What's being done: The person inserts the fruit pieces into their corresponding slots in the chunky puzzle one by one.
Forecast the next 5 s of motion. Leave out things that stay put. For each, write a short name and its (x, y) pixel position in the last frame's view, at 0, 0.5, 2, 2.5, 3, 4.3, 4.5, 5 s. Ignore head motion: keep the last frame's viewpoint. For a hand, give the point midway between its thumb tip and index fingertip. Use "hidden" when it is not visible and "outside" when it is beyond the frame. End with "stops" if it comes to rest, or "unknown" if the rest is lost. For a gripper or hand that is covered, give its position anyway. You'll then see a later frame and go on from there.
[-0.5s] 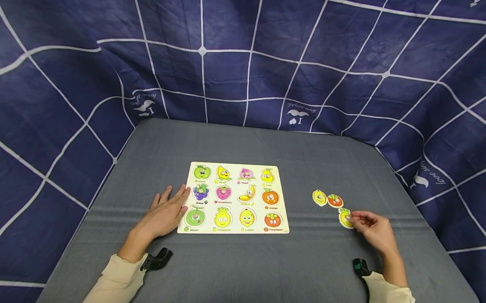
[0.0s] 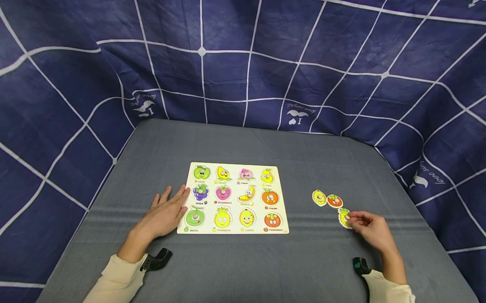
yellow pineapple puzzle piece: (346, 219) (346, 219) (347, 219) (338, 218) (330, 217) (307, 214) (303, 215) (297, 215)
right hand: (350, 222) (350, 221) (350, 223) (341, 221) (333, 220) (308, 217) (305, 218) (298, 219)

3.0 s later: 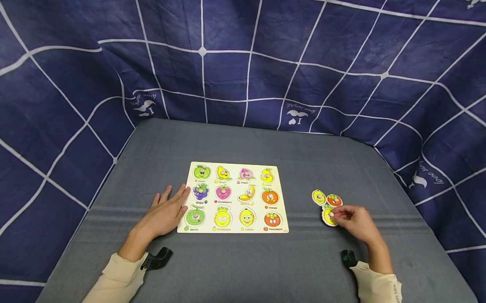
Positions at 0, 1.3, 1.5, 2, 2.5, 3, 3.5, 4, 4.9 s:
yellow pineapple puzzle piece: (330, 216) (307, 213) (303, 214) (297, 214) (290, 216) (282, 217) (272, 216) (266, 215) (251, 215)
right hand: (332, 219) (308, 216) (305, 218) (298, 218) (291, 220) (282, 221) (273, 219) (265, 219) (250, 219)

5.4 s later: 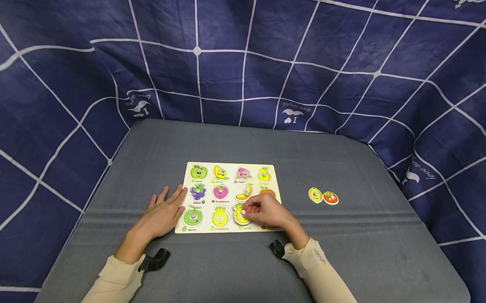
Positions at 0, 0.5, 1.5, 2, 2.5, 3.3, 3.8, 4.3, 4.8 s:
yellow pineapple puzzle piece: (242, 215) (235, 215) (221, 216) stops
right hand: (241, 218) (233, 218) (220, 219) (218, 220) (218, 220) (224, 217) (235, 214) (246, 211) (259, 208)

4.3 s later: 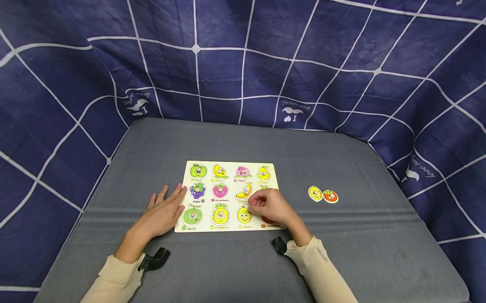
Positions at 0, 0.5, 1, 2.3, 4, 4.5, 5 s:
right hand: (246, 210) (258, 207) (269, 204) (294, 199) (318, 197) stops

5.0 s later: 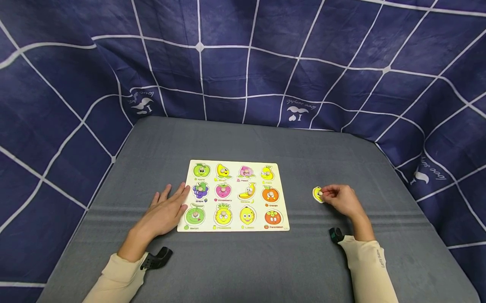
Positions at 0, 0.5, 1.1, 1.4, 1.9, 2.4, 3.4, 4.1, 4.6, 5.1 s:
yellow lemon puzzle piece: (319, 194) (319, 195) (318, 194) (317, 195) (313, 198) (308, 200) (298, 204) (290, 208) (284, 210) (278, 213)
right hand: (321, 197) (321, 197) (321, 197) (319, 198) (315, 200) (310, 202) (299, 207) (290, 212) (284, 213) (278, 216)

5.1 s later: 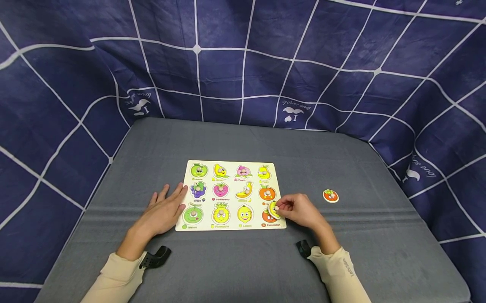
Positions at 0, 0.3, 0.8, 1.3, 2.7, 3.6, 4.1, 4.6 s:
yellow lemon puzzle piece: (275, 210) (272, 211) (265, 212) (261, 213) (248, 214) stops
right hand: (275, 214) (272, 214) (265, 216) (260, 218) (247, 219) (243, 217) (243, 217) (249, 213)

